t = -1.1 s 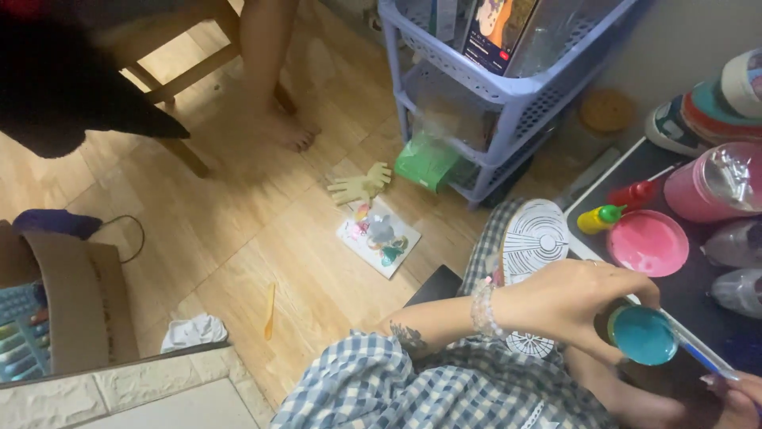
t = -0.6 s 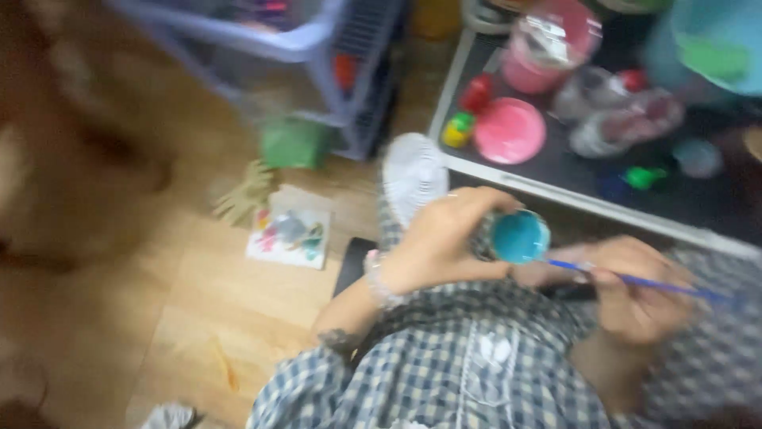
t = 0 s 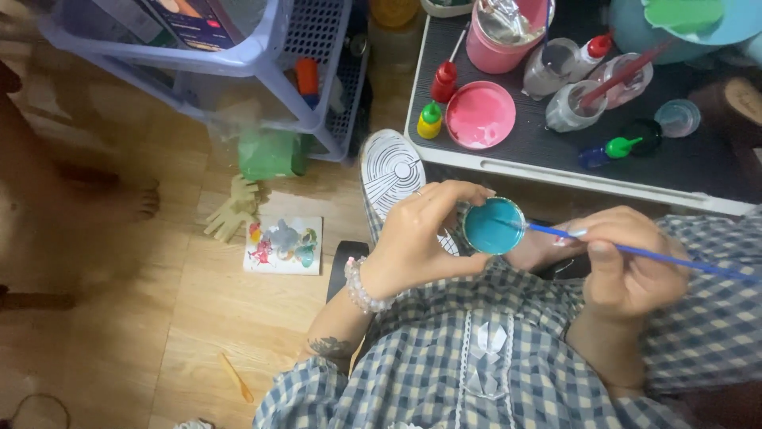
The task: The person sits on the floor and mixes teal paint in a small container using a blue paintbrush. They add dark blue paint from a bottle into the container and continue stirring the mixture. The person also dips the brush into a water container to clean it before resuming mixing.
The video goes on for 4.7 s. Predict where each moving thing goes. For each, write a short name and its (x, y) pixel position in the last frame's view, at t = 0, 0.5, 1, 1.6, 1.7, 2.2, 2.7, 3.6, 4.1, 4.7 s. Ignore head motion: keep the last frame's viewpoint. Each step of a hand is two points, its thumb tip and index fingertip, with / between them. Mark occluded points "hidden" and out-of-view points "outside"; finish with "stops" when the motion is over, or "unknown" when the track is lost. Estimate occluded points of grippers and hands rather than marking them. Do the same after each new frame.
small container of teal paint: (493, 226) (493, 228) (494, 228) (490, 227) (490, 231) (485, 234) (477, 242) (523, 182) (535, 150) (538, 140)
blue paintbrush: (631, 250) (622, 258) (635, 229) (659, 231) (665, 241) (679, 232) (670, 224) (620, 184) (599, 149) (574, 151)
left hand: (490, 253)/(482, 202) (490, 253)/(479, 205) (488, 253)/(478, 208) (487, 254)/(477, 207) (489, 258)/(479, 205) (482, 260)/(481, 204) (478, 267)/(470, 217) (521, 206)/(516, 161) (530, 170)/(527, 133) (516, 168)/(505, 123)
right hand: (596, 234)/(583, 228) (585, 243)/(573, 237) (622, 219)/(609, 224) (658, 222)/(643, 227) (667, 228)/(654, 234) (686, 229)/(690, 236) (691, 218)/(689, 221) (601, 166)/(596, 177) (588, 141)/(585, 146) (557, 144)/(557, 145)

